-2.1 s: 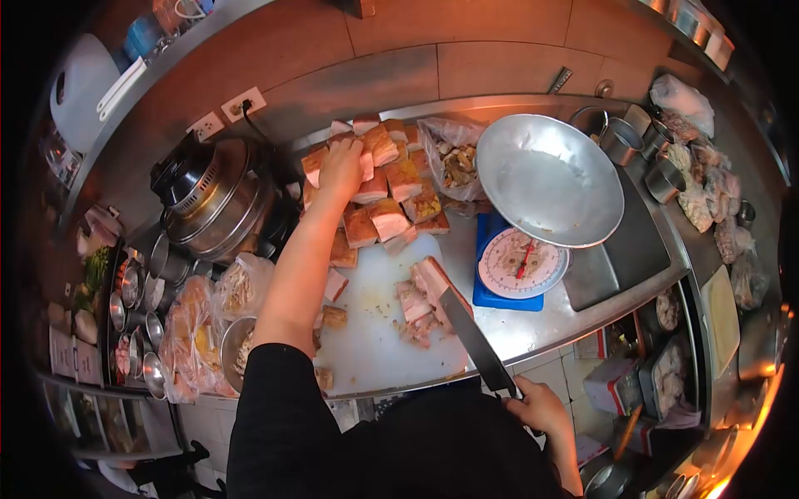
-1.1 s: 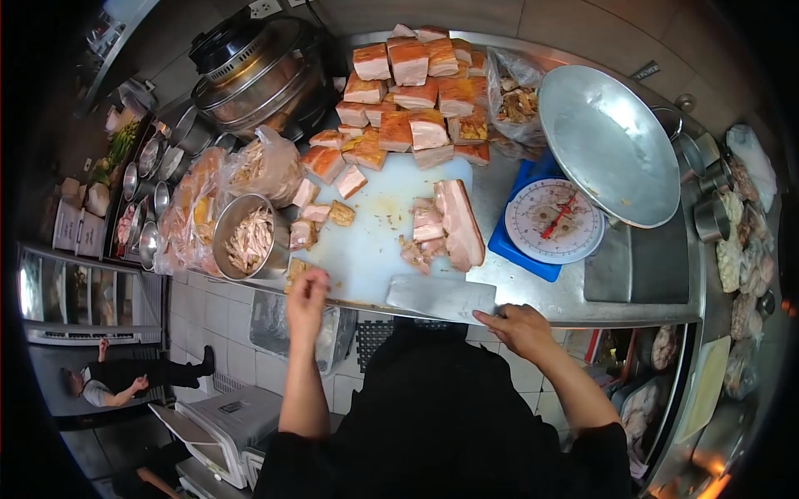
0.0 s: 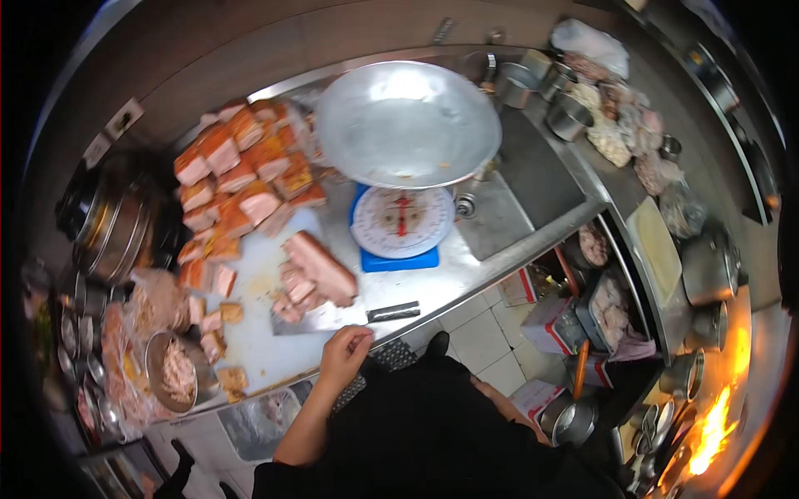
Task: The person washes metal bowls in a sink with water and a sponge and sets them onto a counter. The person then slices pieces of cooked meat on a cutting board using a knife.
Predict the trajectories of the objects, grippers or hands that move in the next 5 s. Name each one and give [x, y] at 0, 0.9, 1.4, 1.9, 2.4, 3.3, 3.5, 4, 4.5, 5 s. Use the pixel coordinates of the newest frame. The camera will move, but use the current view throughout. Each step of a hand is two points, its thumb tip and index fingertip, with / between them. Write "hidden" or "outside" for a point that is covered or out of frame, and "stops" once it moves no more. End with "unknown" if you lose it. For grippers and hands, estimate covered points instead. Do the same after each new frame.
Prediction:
blue sponge: hidden [515, 85] [515, 85] [515, 85] [515, 85] [522, 88] [515, 94] [497, 93] [483, 166] [479, 180]
steel bowl: hidden [443, 192] [443, 192] [450, 179] [466, 146] [498, 153] [507, 152] [500, 145] [489, 141] [484, 155]
left hand: [369, 334]/[369, 330] [497, 129]/[498, 130] [469, 99]/[465, 106] [437, 186]/[430, 192] [447, 143]/[445, 141] [521, 82]/[526, 75] [514, 91]/[519, 84] [512, 93]/[502, 80] [483, 157]/[483, 151] [478, 169]/[482, 167]
right hand: [468, 374]/[469, 369] [555, 332]/[553, 335] [572, 319]/[572, 322] [583, 277]/[584, 283] [566, 165]/[564, 168] [507, 158]/[506, 160] [515, 158]/[515, 160] [510, 152]/[508, 156] [499, 144]/[499, 148] [498, 154]/[495, 156]

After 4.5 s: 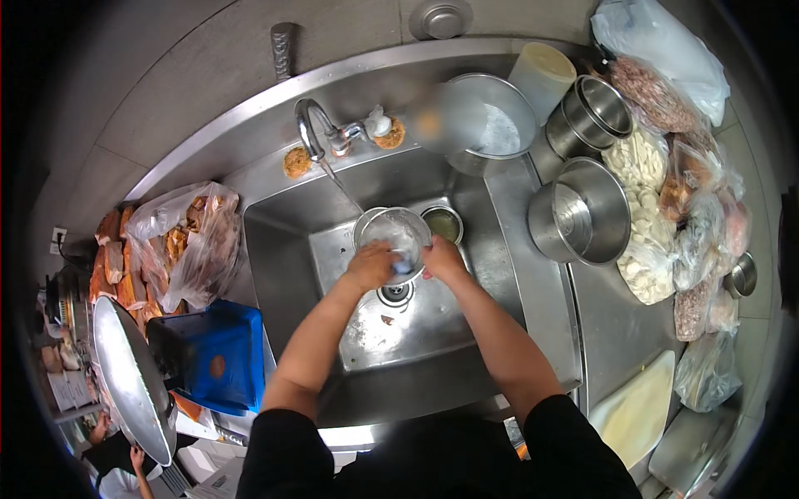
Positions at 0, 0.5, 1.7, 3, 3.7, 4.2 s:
blue sponge: [401, 266] [392, 284] [344, 256] hidden [369, 305] [368, 247]
steel bowl: [396, 246] [394, 259] [407, 292] hidden hidden hidden
steel bowl: [370, 225] [370, 225] [379, 253] [409, 290] [418, 295] [418, 295]
left hand: [388, 264]/[395, 249] [382, 277]/[393, 272] [343, 264]/[333, 250] [388, 308]/[394, 303] [364, 300]/[362, 293] [363, 253]/[357, 242]
right hand: [420, 246]/[425, 247] [422, 257]/[425, 251] [393, 251]/[398, 252] [417, 277]/[423, 277] [400, 240]/[407, 236] [396, 249]/[401, 249]

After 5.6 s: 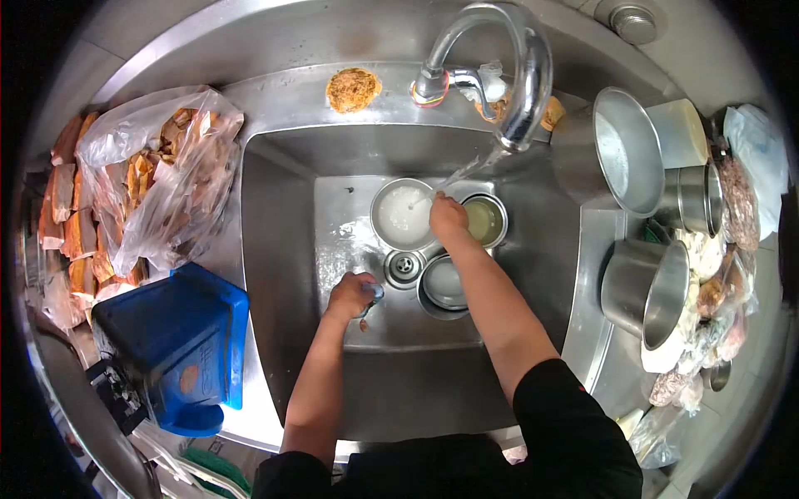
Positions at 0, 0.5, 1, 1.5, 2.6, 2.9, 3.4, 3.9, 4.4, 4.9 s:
blue sponge: [373, 292] [356, 274] [414, 221] [416, 256] [357, 266] [397, 230] [416, 277] [427, 271] [411, 204] [383, 243]
steel bowl: [404, 213] [412, 211] [394, 250] [397, 258] [460, 293] stops
steel bowl: hidden hidden [414, 204] [414, 204] [403, 213] [394, 254] [423, 260] [425, 255] [425, 223] [454, 241]
left hand: [372, 291]/[373, 282] [354, 275]/[352, 261] [411, 237]/[409, 217] [407, 266]/[419, 258] [358, 268]/[357, 256] [392, 242]/[387, 226] [411, 279]/[424, 272] [420, 276]/[428, 267] [401, 218]/[411, 201] [385, 244]/[395, 231]
right hand: [438, 202]/[438, 196] [442, 216]/[441, 218] [429, 253]/[434, 251] [433, 258]/[438, 251] [428, 216]/[435, 215] [424, 254]/[428, 254] [454, 256]/[458, 255] [455, 259]/[459, 255] [453, 241]/[448, 239] [494, 249]/[497, 245]

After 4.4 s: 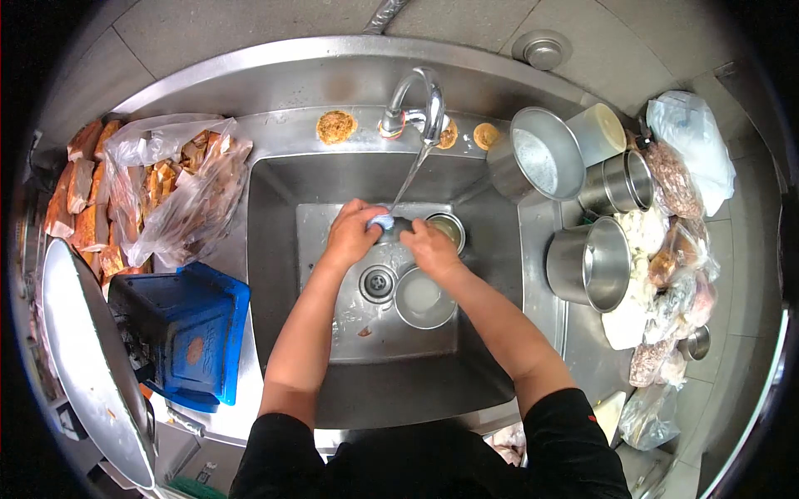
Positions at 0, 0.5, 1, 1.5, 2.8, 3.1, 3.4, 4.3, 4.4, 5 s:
blue sponge: [381, 222] [359, 258] [536, 142] [529, 157] stops
steel bowl: [426, 297] [426, 297] [426, 297] [426, 297] [426, 297] [426, 297] [426, 297] [430, 297] [428, 293] [398, 243]
steel bowl: [392, 230] [416, 240] [432, 326] [448, 335] [384, 236] [401, 233] [403, 223] [476, 360] stops
left hand: [374, 223]/[381, 210] [362, 247]/[369, 238] [562, 139]/[556, 123] [443, 161]/[431, 138] [361, 231]/[359, 228] [385, 211]/[392, 202] [397, 217]/[416, 207] [406, 282]/[400, 276] [406, 275]/[402, 268] [385, 212]/[397, 201]
right hand: [416, 242]/[411, 240] [449, 245]/[450, 241] [453, 336]/[459, 333] [469, 347]/[478, 349] [417, 253]/[416, 253] [462, 333]/[463, 326] [472, 359]/[476, 348] [493, 371]/[501, 371] [493, 372]/[503, 375] [497, 373]/[508, 376]

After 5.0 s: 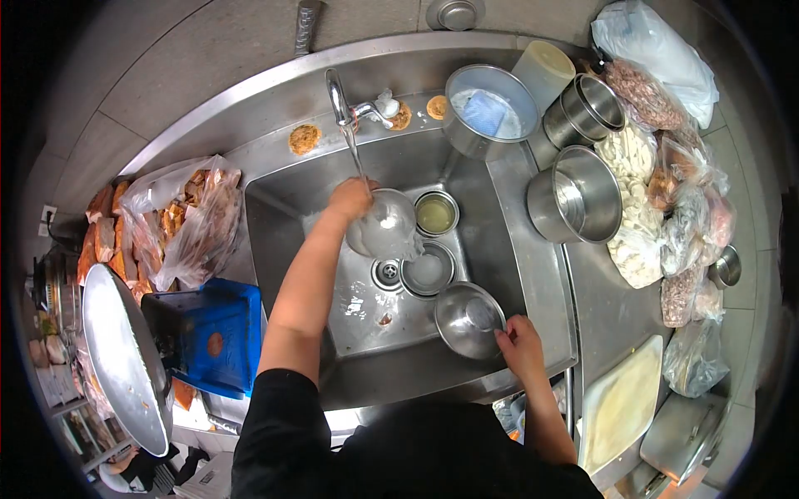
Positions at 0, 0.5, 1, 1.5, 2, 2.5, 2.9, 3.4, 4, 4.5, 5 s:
steel bowl: hidden hidden hidden hidden hidden [353, 217] [353, 217] [360, 222] [383, 231] [383, 237] [394, 224]
small steel bowl: [427, 269] [427, 269] [427, 269] [424, 267] [374, 226] [391, 208] [398, 235] [439, 309] stops
steel bowl: [381, 223] [379, 203] [424, 284] hidden hidden hidden hidden hidden hidden hidden hidden
steel bowl: [469, 321] [437, 288] [431, 314] [454, 317] [460, 317] [462, 312] [463, 285] [478, 300] [482, 308] stops
left hand: [366, 200]/[376, 188] [364, 206]/[386, 185] [413, 280]/[422, 264] [404, 259]/[396, 260] [355, 226]/[354, 228] [370, 212]/[393, 194] [371, 242]/[394, 223] [351, 232]/[327, 234] [360, 220]/[360, 214] [360, 218]/[362, 209] [380, 212]/[389, 200]
right hand: [499, 329]/[511, 330] [470, 290]/[472, 286] [454, 285]/[461, 278] [490, 318]/[498, 317] [494, 319]/[503, 320] [501, 311]/[504, 306] [489, 287]/[496, 276] [484, 313]/[490, 312] [482, 320]/[490, 322] [484, 326]/[492, 327] [485, 320]/[494, 320]

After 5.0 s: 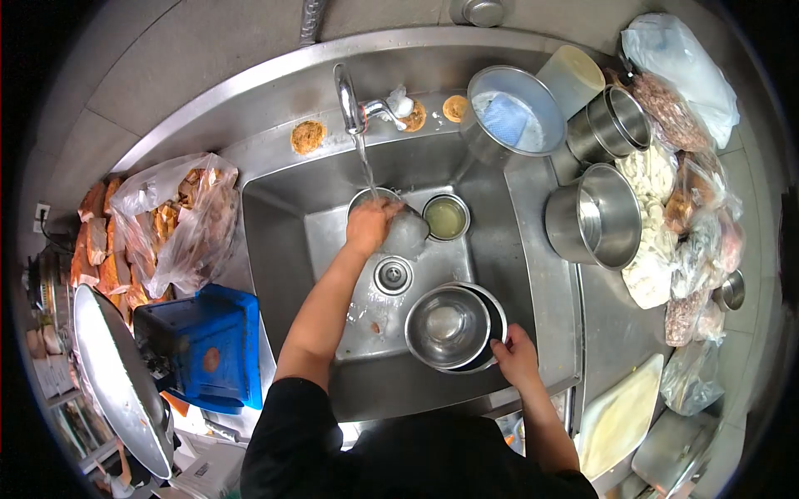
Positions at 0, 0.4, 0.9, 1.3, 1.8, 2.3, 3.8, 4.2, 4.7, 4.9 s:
steel bowl: [372, 202] [372, 202] [372, 202] [374, 209] [387, 233] [394, 217] [406, 223] [417, 186] [408, 419] outside
steel bowl: [402, 232] [407, 242] [435, 283] [456, 295] [462, 294] [466, 290] hidden hidden hidden hidden
small steel bowl: [447, 327] [428, 331] [424, 323] [447, 333] [447, 332] [449, 327] [436, 346] [450, 357] [462, 339] [466, 340]
steel bowl: [493, 327] [437, 296] hidden hidden hidden hidden hidden hidden hidden hidden
left hand: [387, 218]/[398, 205] [386, 250]/[400, 232] [386, 261]/[399, 267] [364, 229]/[350, 225] [367, 235]/[362, 237] [386, 223]/[384, 220] [407, 139]/[398, 138] [380, 103]/[393, 115] [366, 290]/[372, 286] [416, 354]/[422, 346]
right hand: [494, 340]/[503, 340] [473, 311]/[476, 305] [469, 312]/[477, 312] [490, 334]/[492, 333] [490, 336]/[491, 335] [489, 336]/[491, 334] [484, 353]/[489, 351] [497, 366]/[501, 367] [506, 360]/[504, 358] [518, 363]/[514, 358]

